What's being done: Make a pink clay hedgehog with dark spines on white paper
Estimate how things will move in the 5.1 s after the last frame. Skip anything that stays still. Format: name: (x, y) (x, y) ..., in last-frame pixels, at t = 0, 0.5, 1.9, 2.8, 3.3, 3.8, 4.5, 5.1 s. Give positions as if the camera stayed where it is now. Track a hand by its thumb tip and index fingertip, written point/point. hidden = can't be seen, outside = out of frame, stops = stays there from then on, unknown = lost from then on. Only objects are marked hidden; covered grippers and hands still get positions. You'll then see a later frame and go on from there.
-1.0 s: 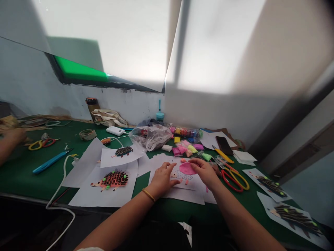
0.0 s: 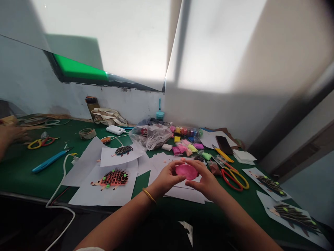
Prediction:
flattened pink clay piece: (186, 172) (187, 175) (185, 173) (175, 170) hidden hidden hidden hidden
left hand: (188, 177)/(186, 164) (188, 173)/(186, 169) (181, 166)/(181, 170) (175, 162)/(178, 161) (181, 161)/(192, 159) (178, 157)/(190, 156) (173, 154)/(187, 152) (184, 156)/(196, 155)
right hand: (186, 181)/(185, 162) (184, 184)/(181, 166) (190, 173)/(188, 172) (181, 177)/(177, 166) (169, 173)/(166, 161) (176, 174)/(173, 156) (171, 188)/(169, 159) (186, 167)/(182, 147)

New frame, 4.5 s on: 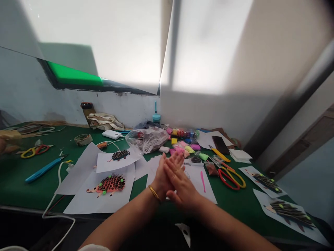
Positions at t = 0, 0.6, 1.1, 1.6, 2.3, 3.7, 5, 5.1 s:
flattened pink clay piece: hidden hidden hidden (194, 171) (186, 168) (184, 171) stops
left hand: (170, 156)/(184, 154) (180, 158)/(193, 156) (177, 154)/(180, 145) (199, 173)/(201, 166) (186, 169)/(187, 167) (185, 170)/(185, 174) (182, 168)/(184, 169) (183, 169)/(185, 168)
right hand: (168, 190)/(166, 162) (182, 169)/(178, 149) (183, 169)/(180, 149) (208, 146)/(198, 140) (188, 171)/(185, 167) (184, 171)/(183, 167) (184, 171)/(182, 171) (185, 171)/(184, 172)

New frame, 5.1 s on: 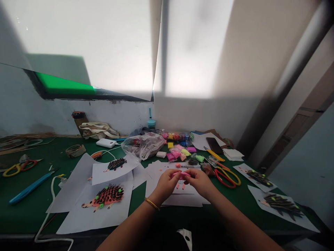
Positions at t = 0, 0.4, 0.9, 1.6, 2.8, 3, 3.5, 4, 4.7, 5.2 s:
flattened pink clay piece: (181, 174) (181, 175) (182, 178) (183, 179) (185, 182) (183, 183) (187, 181) stops
left hand: (181, 174)/(182, 173) (182, 176)/(182, 176) (181, 176)/(182, 180) (182, 174)/(185, 174) (187, 188)/(188, 184) (184, 178)/(183, 181) (186, 179)/(186, 181) (185, 176)/(185, 180) (190, 177)/(188, 179) (188, 175)/(187, 177)
right hand: (183, 175)/(182, 177) (183, 180)/(180, 174) (181, 182)/(180, 178) (183, 176)/(185, 181) (186, 179)/(188, 182) (184, 181)/(184, 180) (183, 184)/(183, 169) (184, 186)/(182, 168) (184, 182)/(182, 166) (183, 182)/(181, 169)

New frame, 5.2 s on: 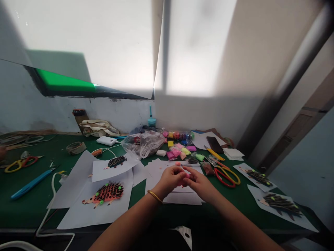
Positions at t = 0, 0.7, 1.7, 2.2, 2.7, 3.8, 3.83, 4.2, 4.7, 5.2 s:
flattened pink clay piece: (185, 181) (185, 171) (181, 171) (183, 176) (185, 179) (180, 178) (180, 178) (180, 179) (180, 178) (177, 178)
left hand: (188, 173)/(187, 175) (187, 174)/(183, 165) (186, 173)/(184, 173) (184, 173)/(182, 177) (187, 180)/(185, 179) (169, 186)/(173, 182) (169, 187)/(173, 181) (171, 185)/(176, 181) (170, 186)/(176, 181) (169, 187)/(172, 179)
right hand: (183, 180)/(181, 167) (186, 172)/(186, 171) (184, 169)/(181, 171) (184, 168)/(182, 172) (184, 169)/(182, 174) (176, 176)/(177, 176) (176, 176)/(178, 176) (176, 177)/(177, 176) (182, 171)/(179, 171) (180, 179)/(174, 175)

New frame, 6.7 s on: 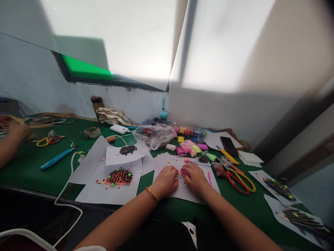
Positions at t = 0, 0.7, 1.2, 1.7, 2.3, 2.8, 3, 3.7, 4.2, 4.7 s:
left hand: (176, 181)/(179, 174) (177, 181)/(182, 179) (177, 181)/(182, 180) (176, 177)/(179, 171) (178, 172)/(182, 171) (176, 171)/(181, 167) (173, 168)/(178, 165) (170, 168)/(177, 168) (176, 172)/(180, 170) (178, 171)/(181, 170)
right hand: (186, 175)/(181, 171) (183, 175)/(181, 176) (189, 171)/(181, 168) (188, 174)/(181, 171) (190, 174)/(183, 169) (189, 174)/(182, 170) (189, 174)/(182, 168) (189, 172)/(183, 164) (196, 172)/(189, 165) (195, 173)/(188, 166)

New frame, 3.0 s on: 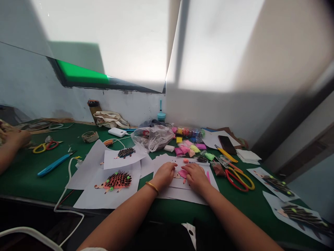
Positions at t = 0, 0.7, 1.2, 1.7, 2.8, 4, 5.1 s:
left hand: (172, 170)/(178, 166) (170, 170)/(176, 169) (175, 173)/(179, 171) (177, 172)/(180, 171) (179, 172)/(182, 170) (176, 175)/(181, 175) (177, 176)/(182, 176)
right hand: (188, 175)/(181, 169) (188, 173)/(182, 165) (195, 173)/(188, 166) (194, 174)/(188, 167) (194, 174)/(187, 166) (190, 180)/(182, 176) (190, 181)/(181, 177)

